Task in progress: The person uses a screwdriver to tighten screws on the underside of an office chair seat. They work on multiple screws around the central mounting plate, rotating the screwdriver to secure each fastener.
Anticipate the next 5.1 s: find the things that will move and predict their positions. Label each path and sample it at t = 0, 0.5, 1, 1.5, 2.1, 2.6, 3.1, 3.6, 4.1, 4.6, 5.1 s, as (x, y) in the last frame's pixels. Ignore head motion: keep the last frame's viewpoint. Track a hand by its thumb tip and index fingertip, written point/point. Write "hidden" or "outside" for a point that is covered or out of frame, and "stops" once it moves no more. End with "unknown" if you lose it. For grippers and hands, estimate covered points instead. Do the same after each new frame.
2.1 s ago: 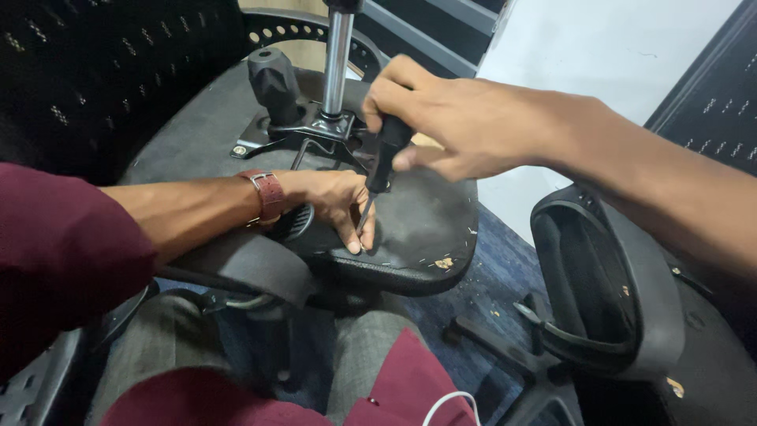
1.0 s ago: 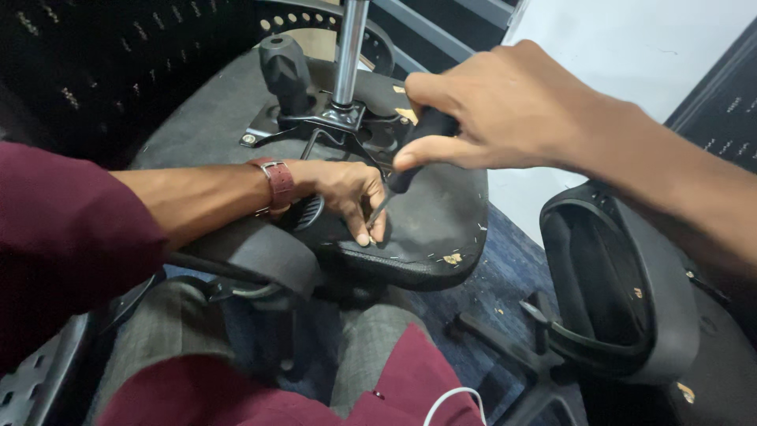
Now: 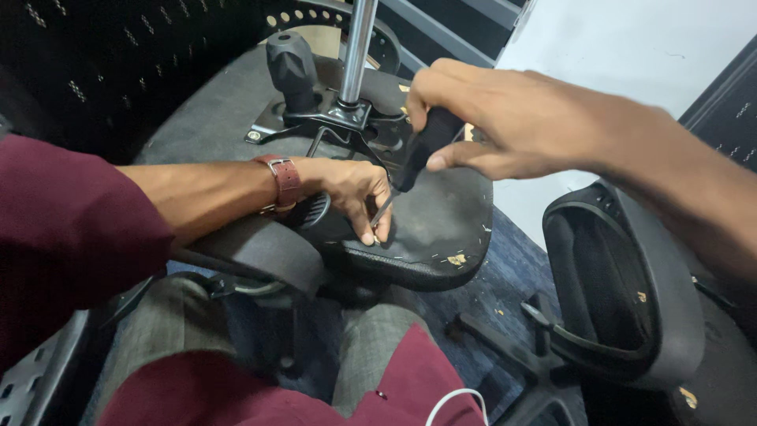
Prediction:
black-handled screwdriver: (415, 162) (419, 169) (420, 172) (420, 167) (418, 164) (417, 166) (400, 158) (400, 151) (409, 159) (391, 157) (401, 159)
left hand: (366, 245)/(383, 238) (365, 245)/(383, 238) (365, 245)/(384, 237) (365, 243)/(384, 235) (364, 246)/(379, 240) (363, 246)/(378, 239) (359, 247)/(374, 237) (358, 239)/(386, 233) (366, 242)/(386, 236) (374, 221)/(378, 207) (373, 222)/(377, 214)
right hand: (416, 179)/(410, 122) (443, 183)/(445, 123) (443, 182)/(457, 130) (433, 169)/(455, 121) (411, 161)/(436, 121) (414, 161)/(437, 122) (405, 153)/(415, 104) (391, 129)/(425, 95) (410, 181)/(395, 136) (392, 160)/(406, 110) (399, 53)/(394, 112)

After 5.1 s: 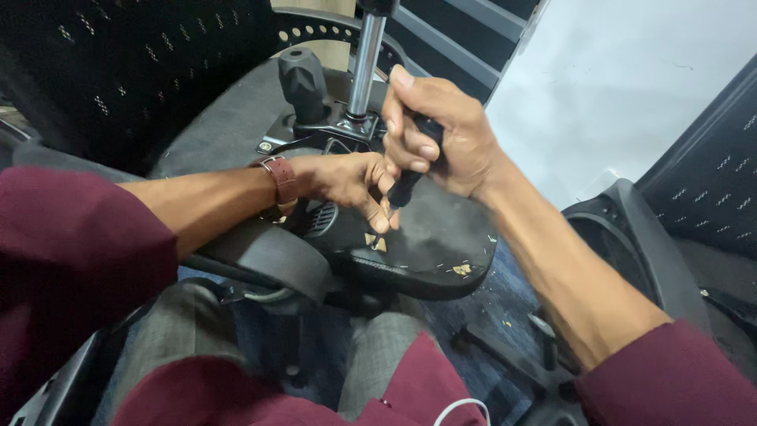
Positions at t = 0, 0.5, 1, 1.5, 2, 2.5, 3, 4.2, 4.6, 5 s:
black-handled screwdriver: (409, 174) (403, 167) (407, 173) (412, 167) (399, 176) (405, 170) (396, 187) (451, 175) (456, 179) (474, 169)
worn black chair seat with mounting plate and gas cylinder: (342, 164) (342, 164) (342, 164) (342, 164) (342, 164) (342, 164) (342, 164) (339, 173) (329, 186) (325, 192)
black swivel chair with perforated backrest and armrests: (175, 92) (175, 92) (175, 92) (175, 92) (175, 92) (175, 92) (175, 92) (203, 79) (213, 77) (224, 74)
left hand: (382, 234)/(387, 227) (379, 230)/(386, 227) (380, 233)/(391, 229) (379, 233)/(381, 232) (377, 233)/(387, 231) (375, 238)/(380, 235) (375, 241)/(384, 241) (314, 259)/(375, 234) (267, 269)/(330, 250) (238, 261)/(277, 248)
right hand: (408, 75)/(404, 130) (390, 88)/(385, 99) (415, 58)/(405, 111) (415, 61)/(397, 104) (413, 56)/(395, 104) (400, 77)/(382, 125) (435, 71)/(405, 122) (524, 66)/(497, 105) (528, 69)/(501, 106) (546, 62)/(519, 96)

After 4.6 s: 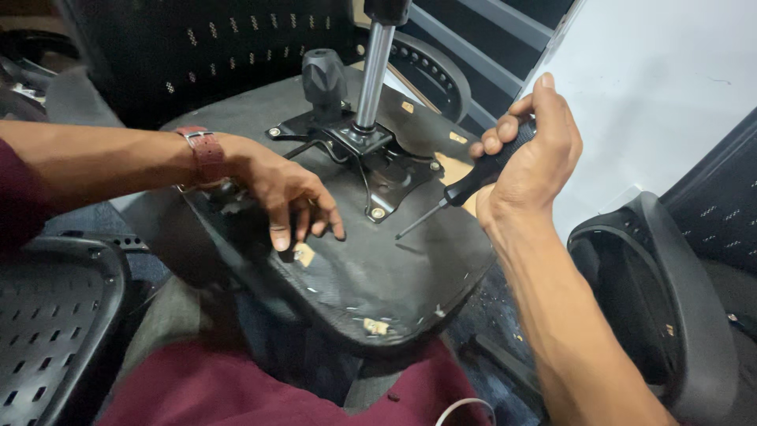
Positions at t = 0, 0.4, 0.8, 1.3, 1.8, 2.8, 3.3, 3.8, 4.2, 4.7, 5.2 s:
black-handled screwdriver: (470, 183) (489, 176) (493, 177) (496, 177) (495, 183) (390, 134) (355, 126) (347, 122) (352, 127) (361, 127) (352, 123)
worn black chair seat with mounting plate and gas cylinder: (342, 178) (340, 183) (335, 187) (330, 182) (314, 176) (291, 174) stops
black swivel chair with perforated backrest and armrests: (237, 62) (251, 60) (277, 49) (298, 43) (330, 40) stops
left hand: (278, 252)/(341, 242) (252, 241)/(291, 234) (213, 215)/(241, 204) (206, 191)/(234, 182) (200, 153)/(222, 147) (320, 202)/(336, 144) (336, 204)/(352, 173) (344, 191)/(352, 192) (344, 195)/(357, 186) (346, 190)/(356, 190) (344, 188)/(352, 196)
right hand: (553, 78)/(522, 114) (573, 72)/(543, 105) (580, 75)/(548, 110) (587, 74)/(553, 110) (581, 79)/(549, 114) (426, 18)/(412, 58) (361, 52)/(347, 47) (336, 69)/(337, 17) (337, 89)/(350, 42) (356, 77)/(373, 30) (362, 89)/(360, 22)

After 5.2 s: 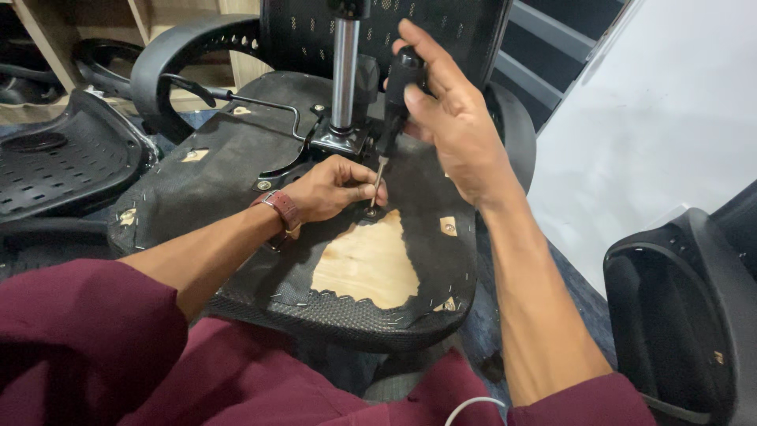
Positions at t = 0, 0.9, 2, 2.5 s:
right hand: (404, 95)/(406, 30) (415, 76)/(409, 42) (385, 90)/(400, 38) (382, 96)/(403, 45)

